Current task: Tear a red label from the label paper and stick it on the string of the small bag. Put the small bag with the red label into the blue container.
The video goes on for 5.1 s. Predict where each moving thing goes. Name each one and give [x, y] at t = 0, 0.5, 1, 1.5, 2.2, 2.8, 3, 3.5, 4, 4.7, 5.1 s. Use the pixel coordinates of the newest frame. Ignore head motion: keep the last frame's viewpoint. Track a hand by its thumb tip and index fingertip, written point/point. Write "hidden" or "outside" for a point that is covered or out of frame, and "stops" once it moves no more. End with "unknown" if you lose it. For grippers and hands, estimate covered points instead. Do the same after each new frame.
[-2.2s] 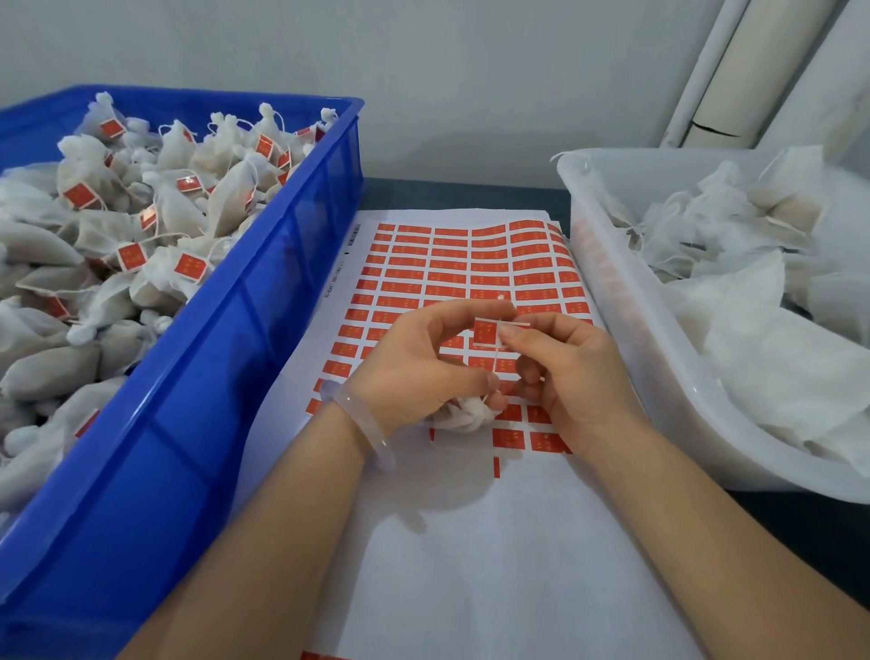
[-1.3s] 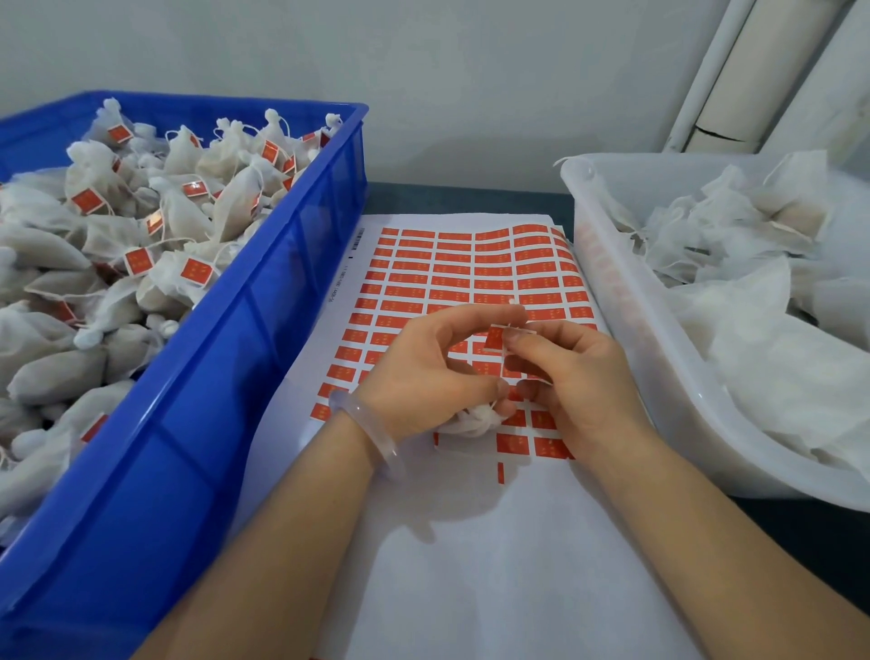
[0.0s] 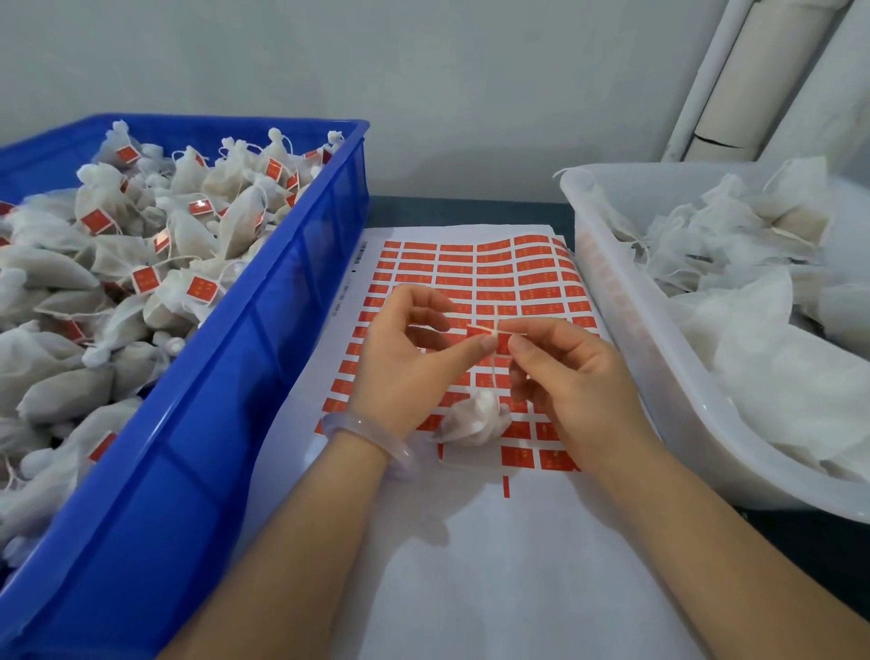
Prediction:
small white drawstring bag: [474, 419] [474, 419] [474, 417] [474, 418] [473, 417] [473, 418] [475, 419] [475, 421] [472, 417] [462, 405] [464, 398]
small red label: [491, 339] [495, 343] [495, 341] [498, 338] [499, 336] [497, 337] [499, 338] [494, 346] [487, 338] [442, 309] [433, 315]
left hand: [497, 324]/[463, 301] [496, 331]/[500, 321] [490, 328]/[500, 318] [492, 328]/[500, 321] [492, 325]/[494, 321] [490, 323]/[492, 322] [494, 327]/[496, 324] [491, 332]/[493, 331] [481, 320]/[486, 322] [458, 303]/[458, 296] [411, 275]/[440, 279]
right hand: [509, 331]/[503, 330] [504, 332]/[510, 325] [503, 329]/[507, 332] [505, 331]/[512, 329] [511, 333]/[515, 319] [509, 329]/[513, 331] [515, 329]/[515, 324] [496, 340]/[504, 336] [497, 347]/[491, 323] [445, 394]/[452, 363] [451, 391]/[466, 391]

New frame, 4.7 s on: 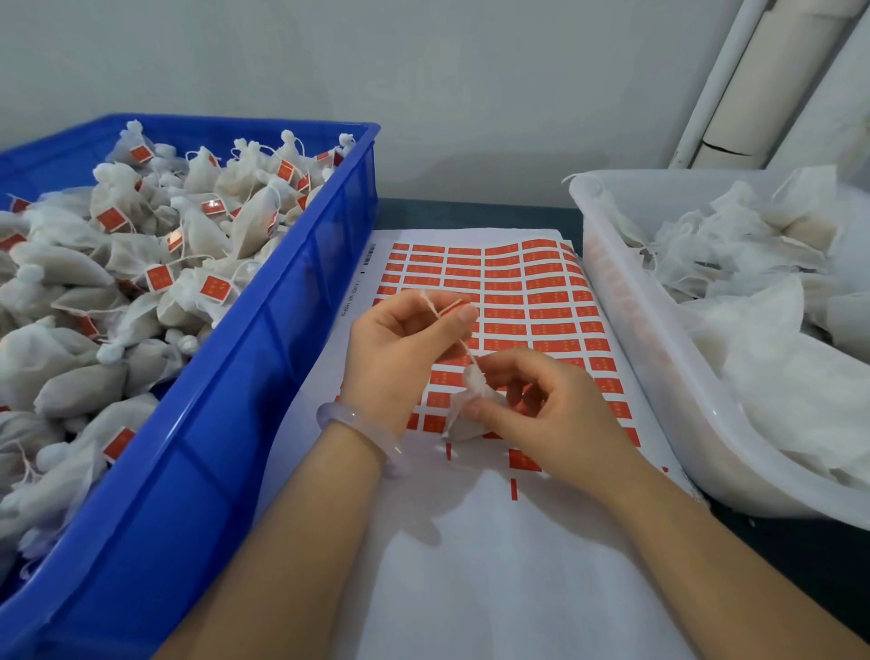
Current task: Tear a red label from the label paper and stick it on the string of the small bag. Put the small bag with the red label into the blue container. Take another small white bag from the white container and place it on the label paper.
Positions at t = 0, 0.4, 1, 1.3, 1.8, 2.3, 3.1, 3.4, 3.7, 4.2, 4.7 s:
small white drawstring bag: hidden hidden hidden hidden [714, 323] [743, 300] [494, 306] [474, 338] [482, 370] [489, 367] [494, 381]
left hand: [469, 306]/[470, 299] [423, 277]/[451, 282] [394, 286]/[436, 308] [416, 293]/[445, 311] [432, 296]/[450, 313] [435, 300]/[448, 309] [523, 330]/[497, 256] [466, 304]/[470, 292] [490, 320]/[480, 309] [469, 310]/[468, 292] [478, 311]/[464, 295]
right hand: [455, 396]/[463, 365] [460, 393]/[475, 393] [315, 183]/[304, 168] [549, 178]/[550, 180] [715, 294]/[704, 306] [741, 255]/[728, 232] [525, 242]/[525, 229] [525, 304]/[524, 294] [473, 329]/[483, 277] [492, 316]/[501, 310] [476, 332]/[484, 303]

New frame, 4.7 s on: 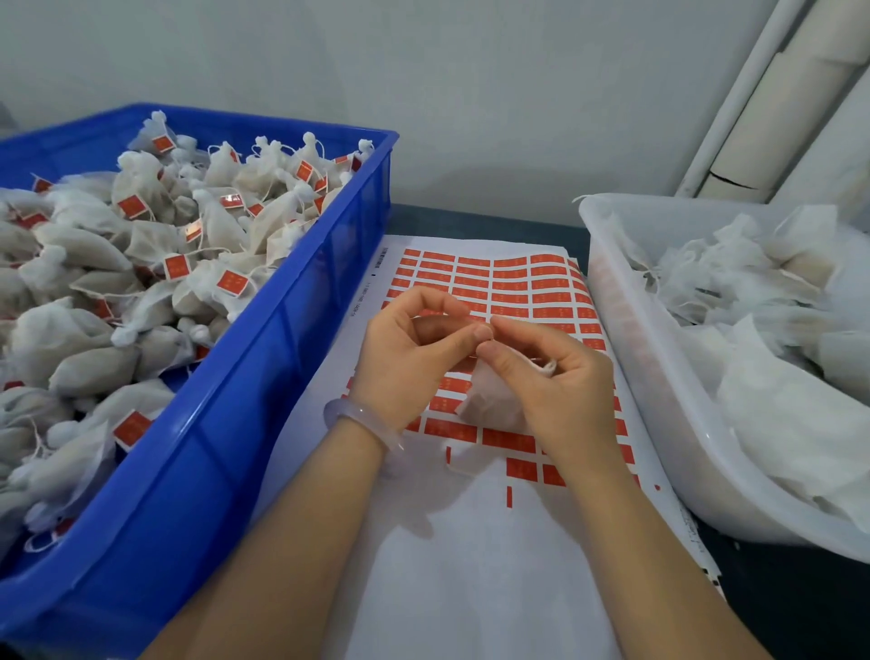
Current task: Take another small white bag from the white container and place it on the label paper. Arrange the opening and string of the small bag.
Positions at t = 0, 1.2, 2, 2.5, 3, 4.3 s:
small white drawstring bag: [498, 391] [497, 390] [495, 387] [510, 377] [505, 397] [478, 377]
left hand: [485, 322]/[473, 306] [456, 297]/[444, 279] [388, 261]/[382, 281] [419, 286]/[420, 262] [531, 349]/[531, 334] [470, 342]/[469, 336]
right hand: [483, 343]/[493, 315] [483, 344]/[496, 346] [491, 334]/[500, 334] [527, 316]/[535, 321] [518, 320]/[516, 319] [474, 347]/[486, 350]

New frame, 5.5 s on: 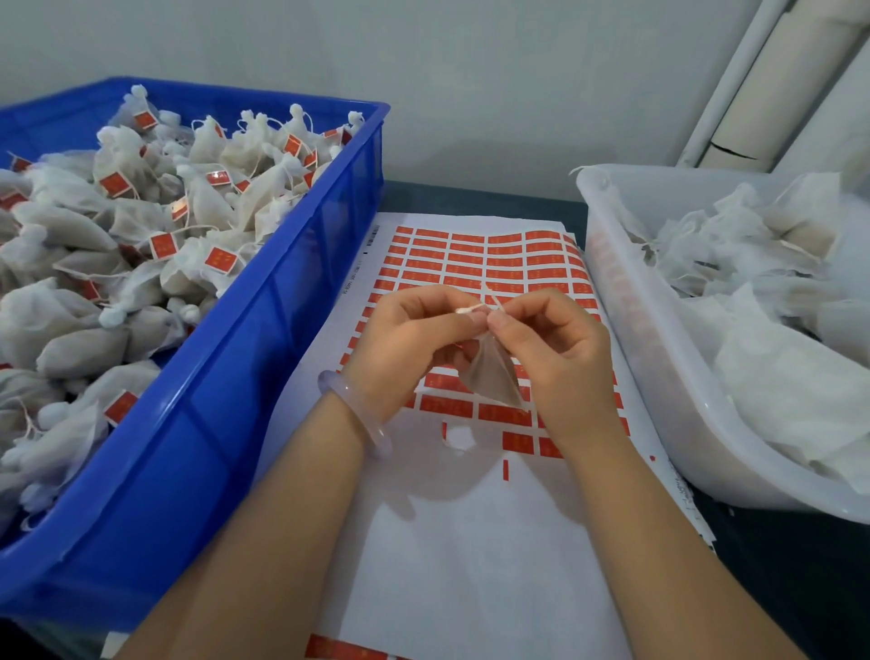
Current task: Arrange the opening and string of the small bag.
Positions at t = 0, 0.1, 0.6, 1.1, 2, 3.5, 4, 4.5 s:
small white drawstring bag: [491, 365] [490, 370] [500, 367] [482, 370] [481, 369] [476, 361] [472, 366] [464, 370]
left hand: [480, 309]/[499, 314] [484, 315]/[499, 320] [491, 307]/[498, 320] [481, 301]/[490, 318] [485, 297]/[492, 304] [483, 293]/[481, 279] [476, 292]/[462, 281] [470, 295]/[457, 285]
right hand: [492, 310]/[492, 310] [494, 309]/[496, 311] [496, 303]/[482, 296] [477, 317]/[475, 313] [485, 309]/[474, 303] [485, 305]/[491, 307] [484, 310]/[489, 314] [475, 311]/[483, 296]

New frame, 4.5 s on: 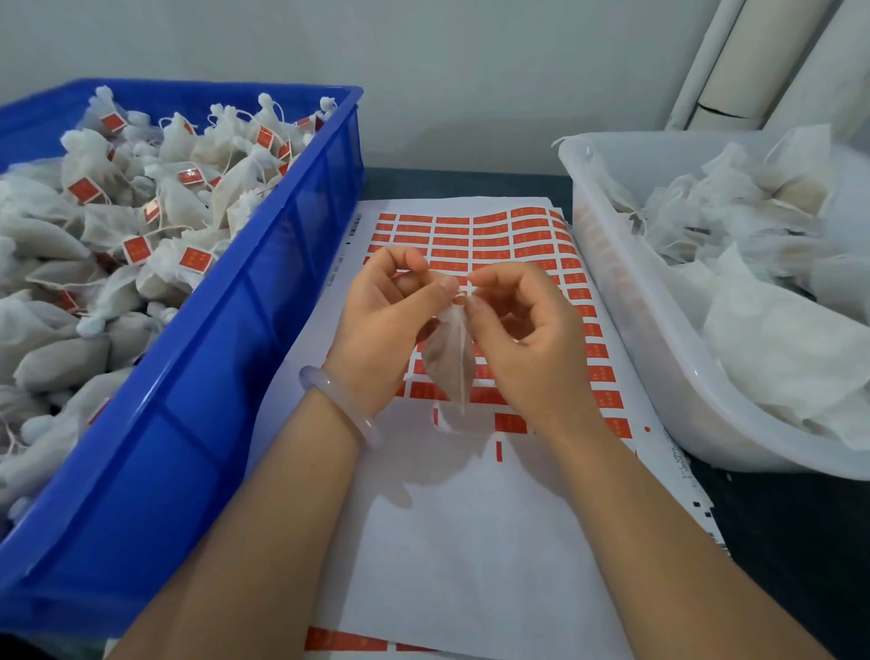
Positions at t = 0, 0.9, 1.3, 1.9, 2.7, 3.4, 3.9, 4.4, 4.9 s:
small white drawstring bag: [450, 354] [455, 354] [461, 348] [464, 352] [457, 352] [478, 359] [484, 360] [483, 361] [480, 382]
left hand: [452, 277]/[437, 267] [455, 276]/[429, 265] [463, 276]/[433, 268] [468, 276]/[436, 268] [462, 274]/[429, 267] [502, 318]/[481, 280] [467, 299]/[467, 274] [467, 299]/[479, 278] [465, 347]/[463, 319]
right hand: [456, 292]/[463, 277] [454, 307]/[459, 283] [475, 284]/[479, 278] [468, 293]/[471, 288] [501, 258]/[500, 268] [485, 279]/[479, 296] [481, 283]/[477, 301] [484, 275]/[478, 298] [463, 298]/[459, 315]

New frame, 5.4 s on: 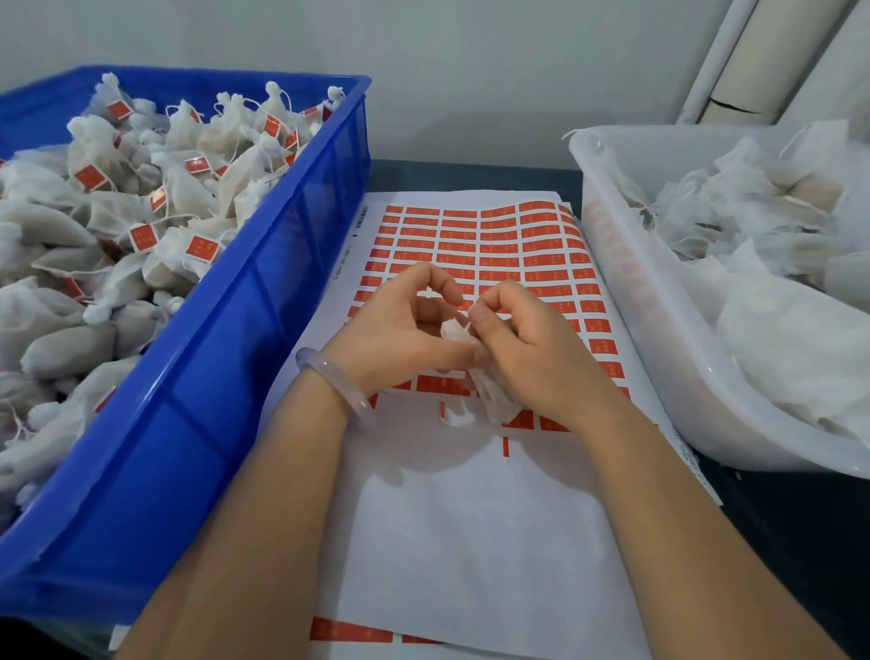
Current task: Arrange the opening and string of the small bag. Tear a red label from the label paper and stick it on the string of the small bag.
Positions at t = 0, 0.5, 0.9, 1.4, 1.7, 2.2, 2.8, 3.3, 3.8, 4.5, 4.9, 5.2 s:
small white drawstring bag: [487, 377] [479, 371] [490, 372] [485, 367] [484, 365] [459, 356] [462, 383] [459, 382] [460, 373] [444, 359] [428, 358] [433, 361]
left hand: [487, 350]/[472, 302] [454, 332]/[446, 290] [475, 328]/[474, 315] [463, 328]/[466, 317] [476, 306]/[483, 316] [462, 294]/[474, 310] [466, 313]/[468, 324] [465, 302]/[480, 321] [466, 295]/[483, 319] [454, 283]/[461, 312] [441, 282]/[458, 300] [445, 293]/[455, 303]
right hand: [465, 300]/[467, 321] [459, 299]/[463, 319] [470, 292]/[472, 316] [465, 296]/[467, 312] [475, 289]/[476, 302] [504, 258]/[483, 272] [488, 274]/[483, 303] [484, 274]/[480, 306] [508, 258]/[484, 279] [493, 262]/[467, 284] [508, 364]/[499, 355] [525, 408]/[479, 405]

